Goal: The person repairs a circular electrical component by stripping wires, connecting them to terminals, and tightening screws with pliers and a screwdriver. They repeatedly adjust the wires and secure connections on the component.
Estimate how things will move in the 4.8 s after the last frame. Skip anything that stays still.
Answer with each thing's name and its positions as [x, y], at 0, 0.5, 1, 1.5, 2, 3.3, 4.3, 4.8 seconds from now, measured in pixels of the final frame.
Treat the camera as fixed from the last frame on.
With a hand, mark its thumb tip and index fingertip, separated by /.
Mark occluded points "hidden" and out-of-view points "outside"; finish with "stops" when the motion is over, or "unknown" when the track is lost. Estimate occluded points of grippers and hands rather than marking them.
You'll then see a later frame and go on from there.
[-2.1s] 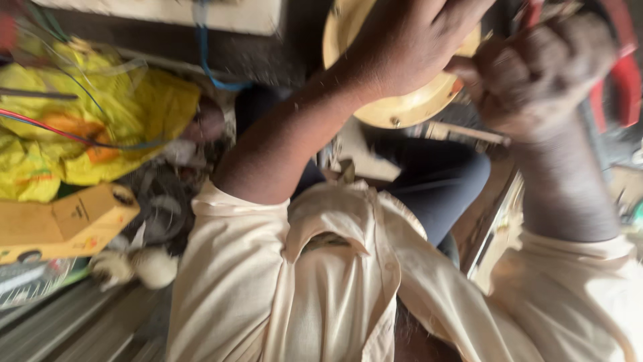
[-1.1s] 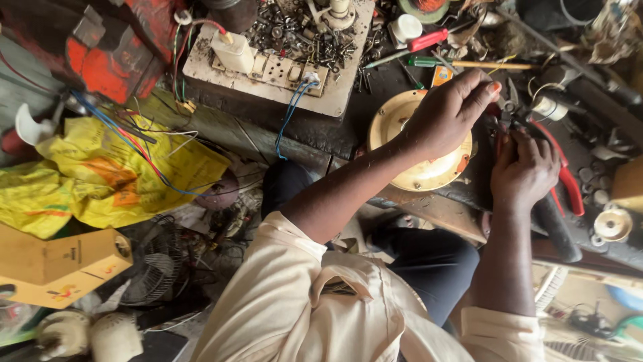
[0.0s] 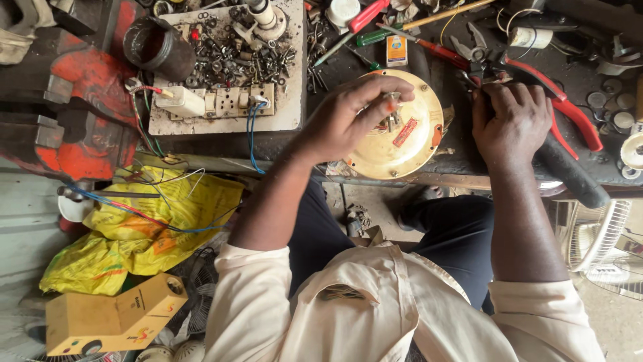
left hand: [396, 104]/[412, 89] [399, 117]/[397, 77] [405, 125]/[400, 82] [404, 123]/[395, 79] [399, 123]/[396, 81] stops
right hand: [486, 100]/[489, 96] [486, 100]/[492, 96] [476, 106]/[496, 97] [429, 91]/[426, 94] [435, 96]/[438, 95] [434, 96]/[433, 97] [426, 101]/[425, 109] [429, 101]/[426, 108]

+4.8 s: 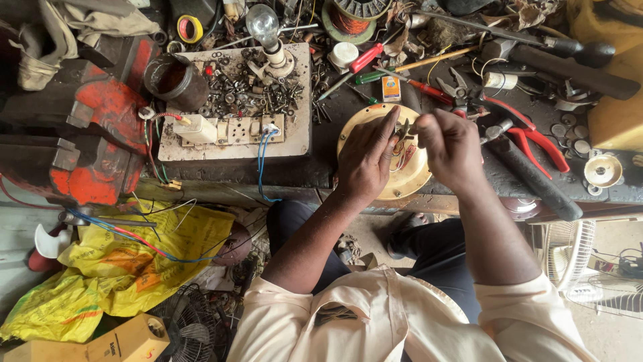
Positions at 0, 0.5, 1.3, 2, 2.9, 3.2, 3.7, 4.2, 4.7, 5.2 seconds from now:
round cream fan motor with capacitor and shaft bracket: [387, 152] [387, 152] [389, 149] [395, 161] stops
left hand: [395, 138]/[394, 105] [396, 139]/[395, 107] [393, 136]/[398, 108] [324, 156]/[327, 157] [387, 237]/[395, 242] [385, 228]/[386, 235] [387, 234]/[388, 242] [383, 235]/[384, 234] [390, 234]/[396, 234] [393, 230]/[397, 231]
right hand: [420, 124]/[417, 131] [420, 126]/[417, 130] [435, 130]/[439, 122] [476, 225]/[471, 222] [398, 257]/[402, 243] [420, 232]/[424, 228] [424, 231]/[425, 232] [417, 234]/[418, 235] [411, 236]/[414, 236] [400, 243]/[404, 240]

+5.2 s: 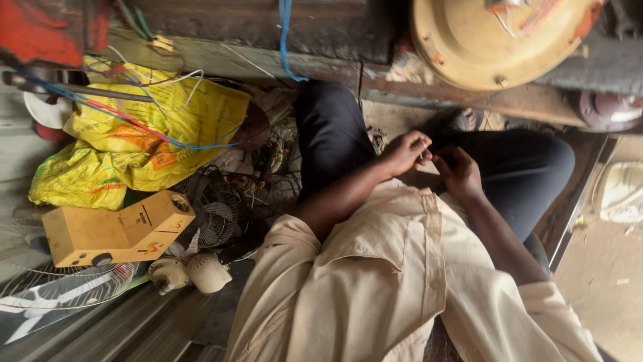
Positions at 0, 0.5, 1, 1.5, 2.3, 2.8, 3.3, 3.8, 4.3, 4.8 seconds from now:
left hand: [428, 141]/[432, 143] [431, 151]/[438, 154] [434, 148]/[441, 152] [438, 154]/[440, 155] [450, 157]/[454, 161] [448, 157]/[452, 159] [442, 158]/[448, 161] outside outside outside
right hand: [434, 158]/[440, 154] [430, 165]/[436, 158] [414, 160]/[417, 141] [479, 20]/outside outside outside outside outside outside outside

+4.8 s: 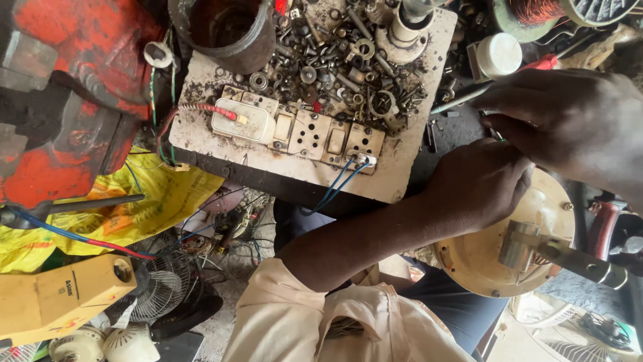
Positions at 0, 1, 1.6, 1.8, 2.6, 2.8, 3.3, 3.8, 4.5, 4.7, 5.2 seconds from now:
left hand: [530, 170]/[527, 158] [535, 181]/[543, 157] [533, 183]/[533, 165] [533, 184]/[534, 165] [554, 145]/[573, 117] [578, 115]/[561, 129] [571, 104]/[574, 96] [547, 143]/[555, 123] [563, 90]/[558, 88] [545, 97]/[544, 94] [535, 108]/[533, 104]
right hand: [485, 120]/[480, 107] [455, 103]/[445, 88] [478, 124]/[481, 107] [468, 118]/[468, 101] [575, 103]/[574, 100] [578, 110]/[576, 105] [568, 129]/[567, 120] [607, 153]/[609, 140] [620, 168]/[629, 147] [629, 135]/outside [603, 146]/[622, 123]

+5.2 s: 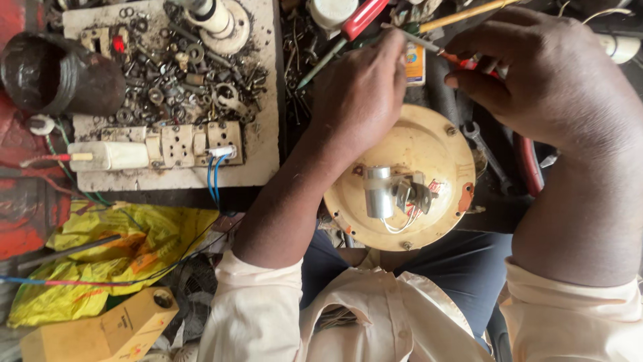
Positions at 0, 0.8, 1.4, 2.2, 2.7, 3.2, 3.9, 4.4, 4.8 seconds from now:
round cream fan motor with capacitor and shaft bracket: [400, 178] [400, 178] [400, 178] [400, 178] [400, 178] [389, 211] [393, 210] [392, 209] [381, 211]
small green-handled screwdriver: [374, 105] [374, 105] [395, 96] [484, 158] [569, 218] [453, 243] [419, 270] [439, 250] [447, 250]
left hand: [397, 62]/[392, 59] [296, 31]/outside [333, 45]/[343, 38] [369, 41]/[378, 28] [467, 173]/[483, 165] [474, 193]/[494, 184] [478, 194]/[494, 185] [479, 190]/[492, 185] [469, 190]/[483, 187]
right hand: [452, 80]/[457, 51] [471, 47]/[472, 24] [399, 108]/[400, 85] [593, 26]/[595, 14] [615, 234]/[592, 191] [461, 242]/[488, 212] [423, 267]/[438, 285] [444, 247]/[456, 241] [457, 261]/[476, 214]

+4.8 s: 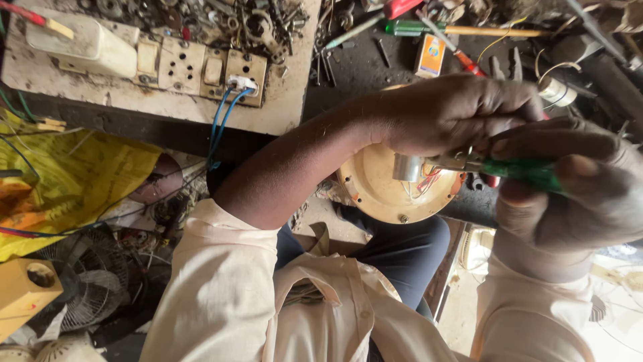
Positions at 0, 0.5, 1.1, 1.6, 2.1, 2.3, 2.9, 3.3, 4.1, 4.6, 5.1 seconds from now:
small green-handled screwdriver: [517, 171] [555, 179] [553, 172] [557, 193] [561, 175] [554, 165] [546, 172] [538, 166] [544, 167] [547, 178] [544, 190]
left hand: [520, 129]/[525, 132] [547, 110]/[496, 152] [539, 121]/[515, 154] [531, 133]/[523, 152] [534, 133]/[509, 160] [527, 133]/[510, 150] [527, 130]/[499, 154] [522, 130]/[522, 142] [529, 130]/[511, 151] [514, 138]/[526, 136] [491, 70]/[555, 27]
right hand: [517, 187]/[534, 146] [581, 179]/[549, 151] [570, 209]/[522, 156] [555, 182]/[541, 164] [526, 169]/[532, 166] [515, 168]/[527, 158] [497, 174]/[521, 144] [506, 183]/[509, 151] [538, 201]/[494, 152] [569, 198]/[512, 153] [527, 231]/[545, 168]

